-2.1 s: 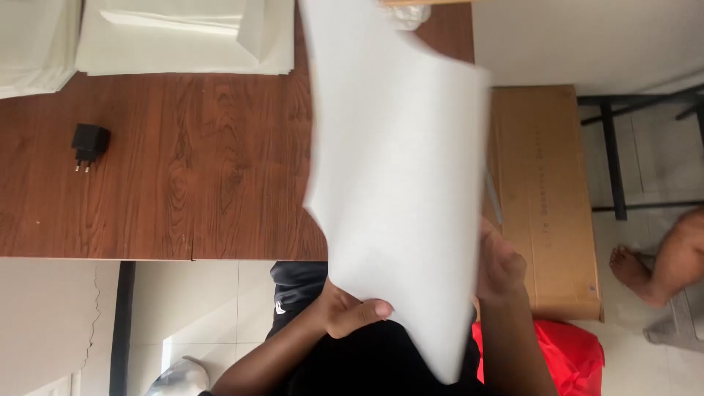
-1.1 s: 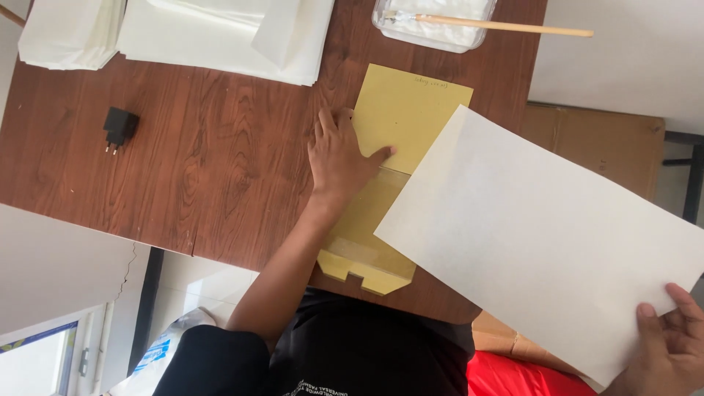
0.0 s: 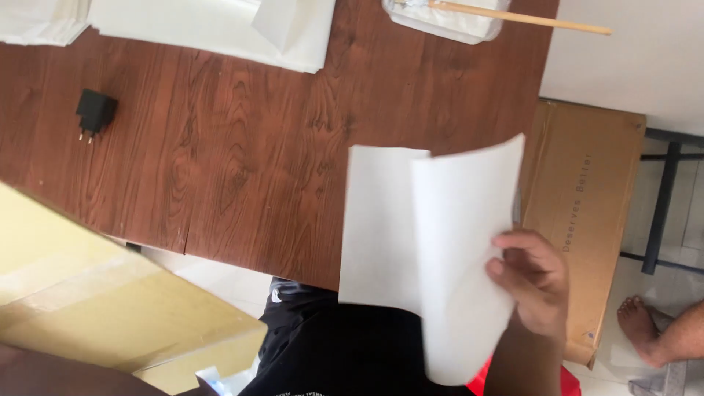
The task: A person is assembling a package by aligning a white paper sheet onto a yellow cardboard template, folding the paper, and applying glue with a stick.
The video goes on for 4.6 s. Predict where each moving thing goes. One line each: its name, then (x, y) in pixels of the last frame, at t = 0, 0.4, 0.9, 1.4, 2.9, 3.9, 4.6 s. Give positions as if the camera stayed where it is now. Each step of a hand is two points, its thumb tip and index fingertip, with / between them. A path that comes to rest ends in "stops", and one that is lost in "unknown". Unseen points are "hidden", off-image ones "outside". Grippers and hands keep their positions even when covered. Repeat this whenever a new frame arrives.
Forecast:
white paper sheet: (431, 242) (374, 188) (447, 231) (315, 230) (315, 223) stops
yellow cardboard template: (363, 195) (360, 187) (357, 176) (394, 162) (391, 152) (401, 155) (401, 155)
right hand: (493, 264)/(498, 243) (475, 220)/(481, 200) (455, 241)/(474, 217) (457, 227)/(461, 208) (412, 233)/(414, 196) stops

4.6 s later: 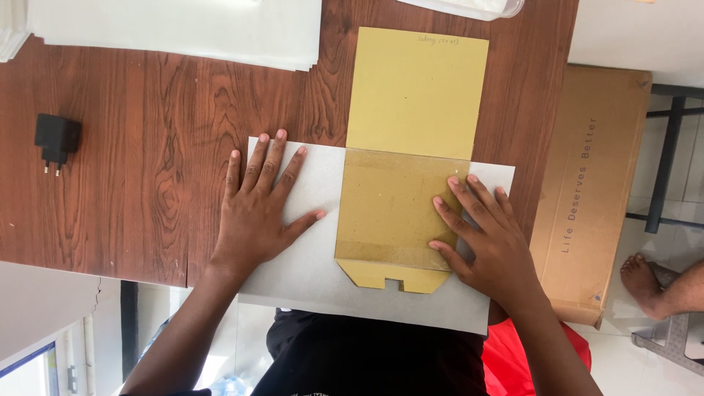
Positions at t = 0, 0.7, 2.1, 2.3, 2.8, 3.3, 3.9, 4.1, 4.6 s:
left hand: (326, 214)/(304, 150) (325, 213)/(305, 150) (324, 213)/(303, 151) (325, 213)/(302, 151) (325, 213)/(303, 151) (326, 215)/(305, 150) (216, 272)/(215, 282) (254, 299)/(261, 313) (265, 308)/(264, 313)
right hand: (432, 241)/(432, 203) (436, 242)/(436, 202) (440, 245)/(440, 208) (440, 245)/(440, 208) (441, 245)/(442, 207) (442, 245)/(442, 206) (443, 249)/(448, 204) (436, 259)/(447, 204) (429, 279)/(450, 205)

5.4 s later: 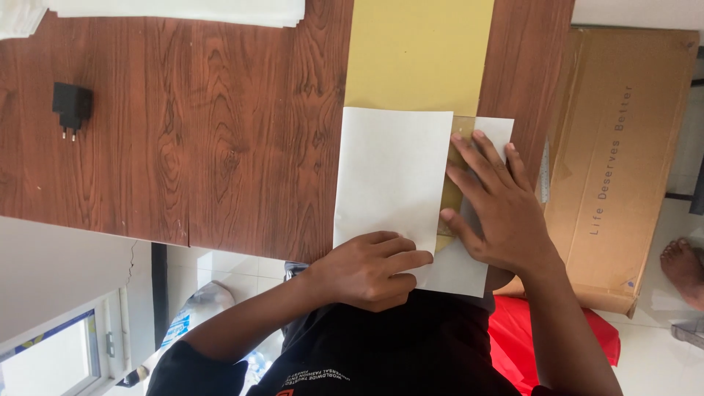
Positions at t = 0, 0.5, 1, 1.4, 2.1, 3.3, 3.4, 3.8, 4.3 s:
left hand: (415, 277)/(400, 279) (418, 280)/(399, 282) (366, 197)/(368, 171) (365, 199)/(363, 143) (364, 197)/(365, 132) (376, 232)/(390, 141) (375, 234)/(388, 139) (356, 192)/(380, 135) (350, 171)/(378, 131)
right hand: (444, 210)/(446, 169) (447, 199)/(443, 154) (445, 198)/(443, 157) (441, 197)/(444, 158) (443, 192)/(443, 152) (389, 199)/(384, 158) (377, 206)/(380, 156) (379, 211)/(392, 154) (367, 241)/(337, 228)

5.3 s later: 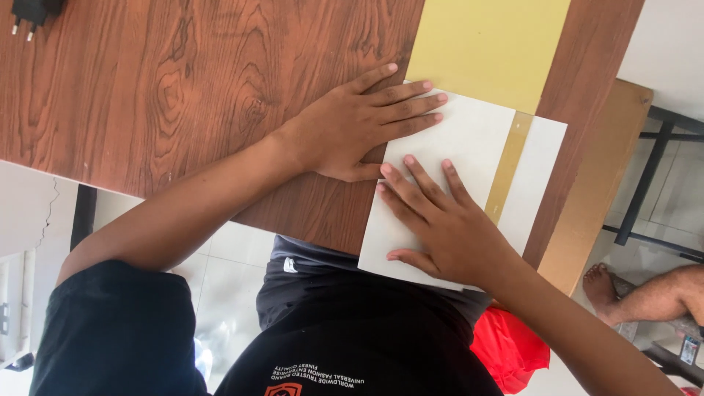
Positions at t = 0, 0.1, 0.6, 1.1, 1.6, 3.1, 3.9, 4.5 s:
white paper sheet: (451, 189) (447, 188) (447, 195) (452, 197) (454, 191) (440, 201) (432, 199) (438, 192)
left hand: (400, 175)/(442, 116) (400, 177)/(441, 117) (404, 192)/(441, 115) (418, 210)/(436, 120) (440, 197)/(457, 122) (459, 195)/(476, 140) (462, 185)/(479, 135) (468, 184)/(488, 142)
right hand: (383, 258)/(379, 189) (383, 276)/(371, 203) (405, 300)/(385, 243) (473, 178)/(489, 134) (483, 165)/(486, 134) (507, 184)/(509, 179) (489, 174)/(489, 180) (502, 175)/(503, 157)

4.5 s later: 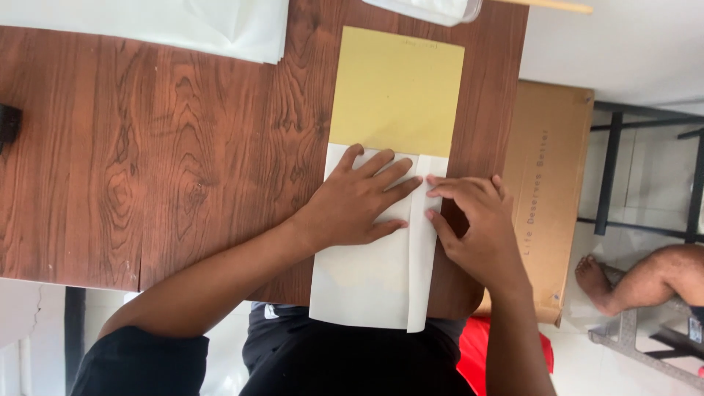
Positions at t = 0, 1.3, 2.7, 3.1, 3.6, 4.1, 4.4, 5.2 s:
left hand: (402, 226)/(413, 186) (407, 223)/(414, 189) (405, 205)/(397, 165) (391, 202)/(393, 170) (392, 202)/(395, 171) (394, 201)/(397, 170) (396, 203)/(399, 172) (399, 204)/(399, 170)
right hand: (428, 214)/(425, 199) (397, 275)/(426, 212) (412, 316)/(421, 302) (408, 311)/(438, 282) (455, 283)/(456, 298) (450, 288)/(453, 312) (451, 286)/(457, 290) (452, 214)/(456, 228)

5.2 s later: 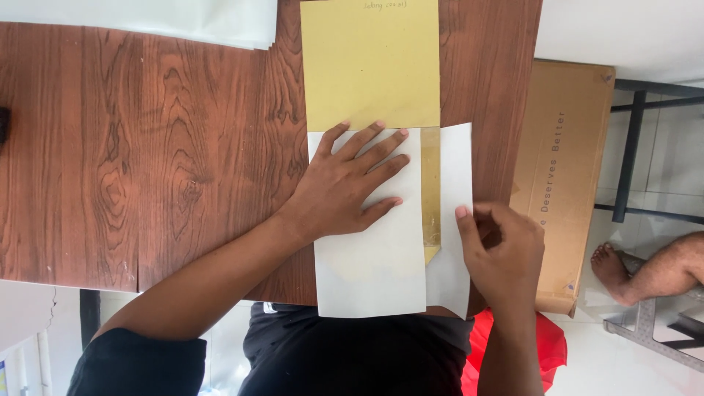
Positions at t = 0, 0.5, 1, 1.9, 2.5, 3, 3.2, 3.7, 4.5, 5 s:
left hand: (403, 197)/(403, 161) (399, 200)/(410, 161) (403, 199)/(416, 156) (399, 195)/(408, 152) (400, 195)/(409, 150) (402, 197)/(412, 153) (402, 196)/(413, 152) (411, 192)/(413, 150) (412, 195)/(413, 149) (412, 195)/(420, 148)
right hand: (461, 207)/(465, 222) (468, 147)/(470, 177) (446, 153)/(446, 167) (443, 190)/(468, 157) (477, 147)/(476, 158) (474, 150)/(473, 165) (470, 173)/(476, 189) (472, 263)/(484, 290) (422, 285)/(440, 287) (427, 266)/(425, 245)

